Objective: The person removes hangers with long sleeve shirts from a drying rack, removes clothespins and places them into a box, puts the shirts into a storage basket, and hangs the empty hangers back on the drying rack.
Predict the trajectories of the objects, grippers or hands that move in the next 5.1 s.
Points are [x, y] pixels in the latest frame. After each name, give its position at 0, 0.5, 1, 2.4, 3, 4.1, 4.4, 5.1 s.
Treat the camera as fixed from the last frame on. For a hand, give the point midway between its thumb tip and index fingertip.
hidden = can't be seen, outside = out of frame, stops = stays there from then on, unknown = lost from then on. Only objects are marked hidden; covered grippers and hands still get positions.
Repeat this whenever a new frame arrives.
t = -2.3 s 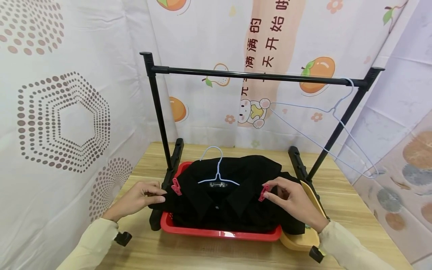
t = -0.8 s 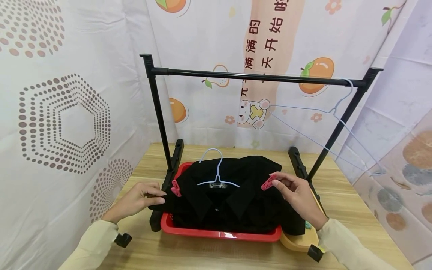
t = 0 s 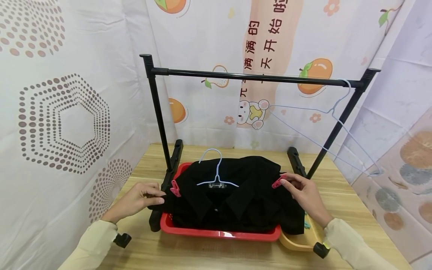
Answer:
black collared shirt: [232, 197] [233, 197] [233, 197] [232, 197] [233, 196] [229, 208] [242, 185] [242, 186]
pink clothespin: [277, 182] [289, 186] [299, 189] [304, 209] [298, 208] stops
right hand: [283, 181] [291, 183] [301, 187] [302, 208] [295, 193] [192, 186] [179, 185] [168, 198]

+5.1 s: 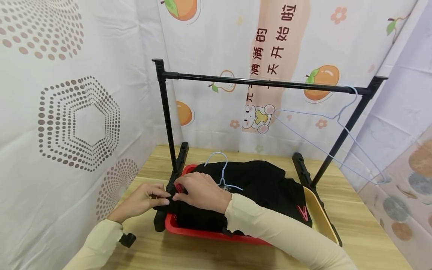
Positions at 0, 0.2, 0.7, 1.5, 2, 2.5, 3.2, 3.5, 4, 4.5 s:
black collared shirt: [246, 189] [247, 189] [246, 189] [247, 190] [249, 189] [233, 209] [236, 204] [236, 201] stops
pink clothespin: [179, 187] [179, 187] [181, 193] [180, 189] [187, 184] [199, 182] [218, 181] [226, 180] [240, 184] [252, 184]
right hand: [174, 198] [173, 197] [172, 193] [173, 188] [181, 184] [194, 182] [214, 180] [224, 179] [239, 182] [253, 182]

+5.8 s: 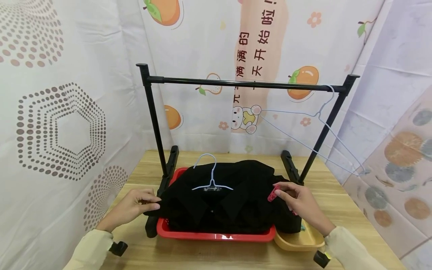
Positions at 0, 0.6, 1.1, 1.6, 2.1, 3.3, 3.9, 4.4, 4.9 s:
light blue wire hanger: [212, 182] [212, 182] [212, 182] [212, 182] [212, 182] [206, 170] [202, 173] [200, 171] [199, 171]
pink clothespin: [273, 194] [294, 204] [305, 220] [302, 228] stops
left hand: [157, 207] [156, 207] [157, 206] [156, 206] [157, 205] [186, 177] [183, 175] [180, 176] [179, 176]
right hand: [276, 191] [295, 200] [304, 217] [299, 215] [267, 211] [261, 186] [267, 183] [274, 183] [264, 176]

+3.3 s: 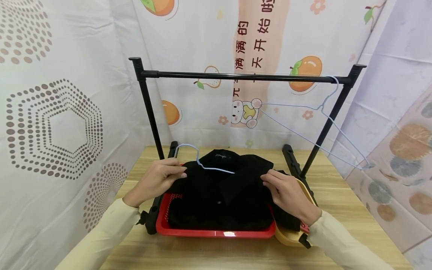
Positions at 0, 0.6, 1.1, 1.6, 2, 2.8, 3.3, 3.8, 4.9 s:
right hand: [261, 183] [267, 181] [274, 180] [263, 173] [265, 173] [243, 194] [249, 187] [264, 162] [263, 173]

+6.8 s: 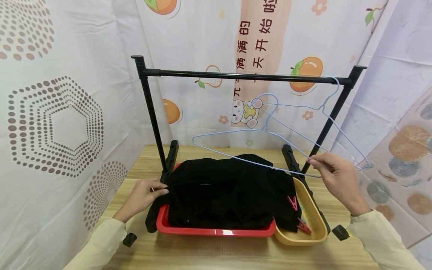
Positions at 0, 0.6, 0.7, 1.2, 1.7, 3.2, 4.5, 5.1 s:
light blue wire hanger: [262, 141] [265, 141] [267, 140] [272, 136] [288, 124] [300, 119] stops
left hand: [165, 192] [157, 193] [156, 196] [157, 208] [157, 207] [157, 207] [158, 203] [159, 191]
right hand: [311, 163] [314, 163] [315, 163] [319, 161] [333, 152] [326, 161] [276, 209] [280, 182]

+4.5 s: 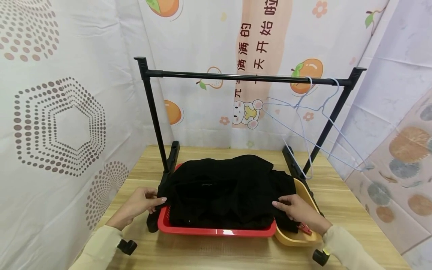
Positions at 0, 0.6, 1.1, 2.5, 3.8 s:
left hand: [159, 202] [160, 191] [162, 188] [164, 176] [184, 209]
right hand: [276, 209] [281, 182] [266, 160] [271, 192] [226, 216]

